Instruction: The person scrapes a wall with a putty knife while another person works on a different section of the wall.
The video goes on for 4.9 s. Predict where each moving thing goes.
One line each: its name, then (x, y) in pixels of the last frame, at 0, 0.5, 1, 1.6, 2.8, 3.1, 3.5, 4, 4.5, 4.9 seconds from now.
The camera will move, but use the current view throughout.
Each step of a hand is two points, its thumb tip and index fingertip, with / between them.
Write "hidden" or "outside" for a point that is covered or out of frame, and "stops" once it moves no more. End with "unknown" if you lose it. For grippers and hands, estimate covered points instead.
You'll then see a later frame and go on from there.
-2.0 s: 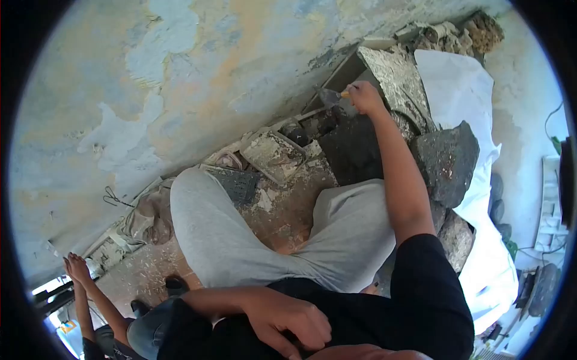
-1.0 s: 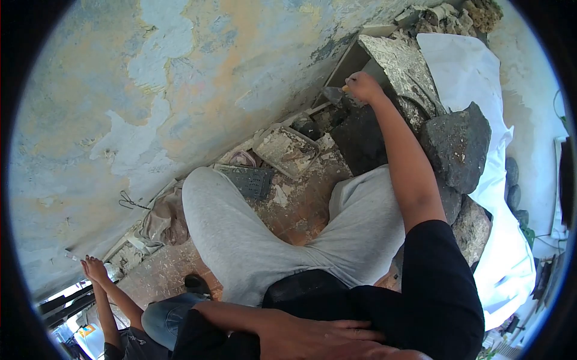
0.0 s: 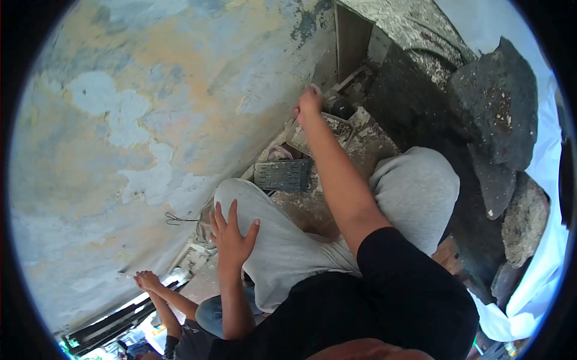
putty knife with wooden handle: (313, 91) (319, 80) (324, 69) (320, 90) (319, 91) (328, 88) (323, 91) (324, 89) (328, 84) (328, 83)
right hand: (308, 88)/(305, 85) (307, 74)/(306, 73) (314, 64)/(311, 65) (308, 91)/(305, 93) (312, 91)/(311, 95) (315, 92)/(314, 94) (312, 94)/(316, 98) (313, 96)/(319, 97) (320, 84)/(320, 86) (316, 86)/(320, 89)

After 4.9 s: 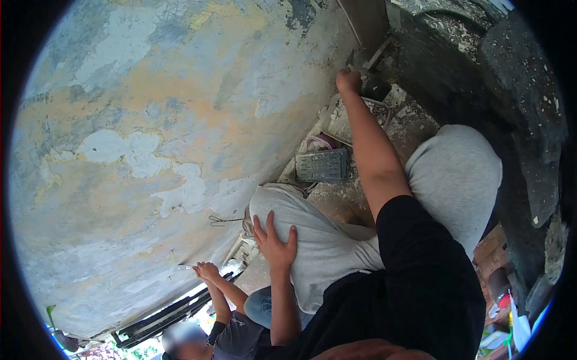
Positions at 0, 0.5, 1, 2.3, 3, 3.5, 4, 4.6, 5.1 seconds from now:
putty knife with wooden handle: (352, 64) (354, 65) (355, 68) (343, 84) (348, 80) (352, 79) (345, 78) (346, 66) (342, 99)
right hand: (340, 70)/(346, 72) (345, 68)/(349, 71) (350, 76)/(354, 79) (340, 88)/(335, 92) (339, 88)/(342, 87) (341, 89)/(341, 90) (337, 87)/(337, 87) (336, 74)/(337, 74) (340, 103)/(338, 106)

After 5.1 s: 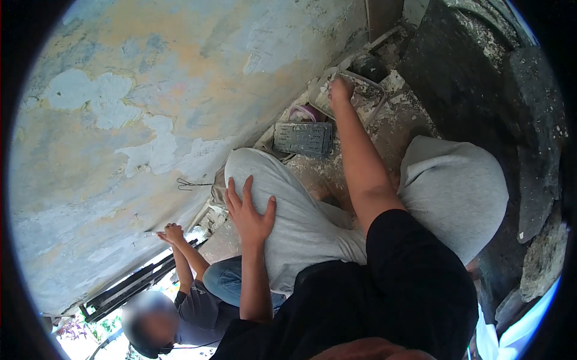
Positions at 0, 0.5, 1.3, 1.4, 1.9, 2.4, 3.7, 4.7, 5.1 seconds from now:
putty knife with wooden handle: (337, 73) (304, 87) (301, 85) (307, 84) (305, 88) (302, 87) (296, 80) (324, 60) (290, 101)
left hand: (270, 199)/(251, 177) (264, 205)/(243, 186) (267, 205)/(246, 184) (266, 205)/(245, 185) (264, 205)/(244, 186) (263, 211)/(241, 193) (262, 207)/(241, 189) (260, 208)/(239, 191) (265, 203)/(244, 183)
right hand: (335, 76)/(332, 79) (298, 96)/(302, 91) (297, 92)/(300, 86) (301, 91)/(303, 85) (302, 94)/(306, 88) (296, 94)/(295, 95) (291, 88)/(283, 92) (317, 64)/(316, 72) (286, 108)/(290, 113)

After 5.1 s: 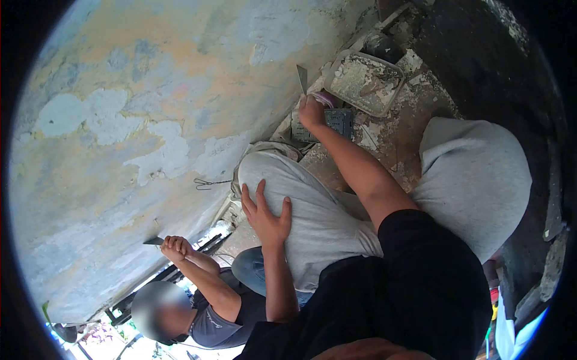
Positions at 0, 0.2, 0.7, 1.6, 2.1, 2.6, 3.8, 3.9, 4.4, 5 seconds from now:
putty knife with wooden handle: (304, 89) (304, 89) (327, 39) (301, 85) (292, 93) (300, 81) (306, 75) (306, 76) (310, 81) (307, 74)
left hand: (286, 200)/(262, 181) (284, 205)/(260, 188) (283, 210)/(259, 194) (286, 200)/(263, 182) (287, 201)/(262, 182) unknown
right hand: (301, 96)/(305, 101) (299, 98)/(304, 103) (312, 55)/(316, 60) (294, 86)/(297, 94) (289, 99)/(297, 101) (293, 87)/(303, 82) (305, 84)/(311, 81) (307, 82)/(311, 82) (309, 85)/(316, 96) (305, 78)/(315, 91)

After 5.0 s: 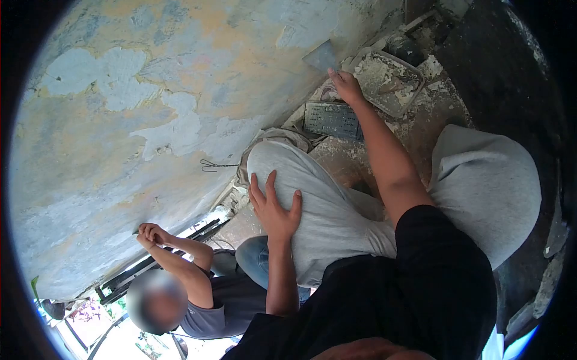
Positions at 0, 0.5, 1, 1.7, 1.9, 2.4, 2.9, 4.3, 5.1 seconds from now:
putty knife with wooden handle: (328, 65) (326, 62) (324, 54) (330, 65) (334, 64) (329, 59) (326, 57) (328, 54) (333, 60)
right hand: (327, 69)/(334, 83) (324, 67)/(331, 83) (323, 58)/(327, 77) (330, 69)/(338, 87) (332, 67)/(339, 87) (327, 63)/(332, 81) (326, 60)/(325, 83) (323, 59)/(330, 75) (326, 66)/(337, 80)

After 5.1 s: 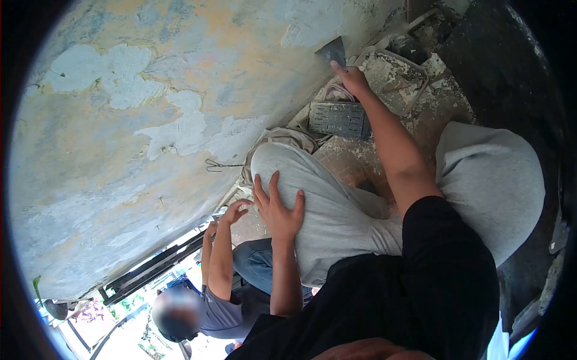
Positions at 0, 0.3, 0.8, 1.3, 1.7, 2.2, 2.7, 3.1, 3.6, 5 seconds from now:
putty knife with wooden handle: (337, 59) (342, 68) (345, 69) (337, 66) (312, 34) (319, 48) (330, 60) (345, 72) (348, 82) (329, 65)
right hand: (330, 65)/(342, 79) (334, 70)/(346, 86) (335, 70)/(345, 84) (327, 68)/(335, 83) (304, 44)/(315, 57) (307, 58)/(320, 76) (324, 69)/(338, 86) (333, 72)/(348, 91) (333, 80)/(348, 88) (318, 72)/(332, 83)

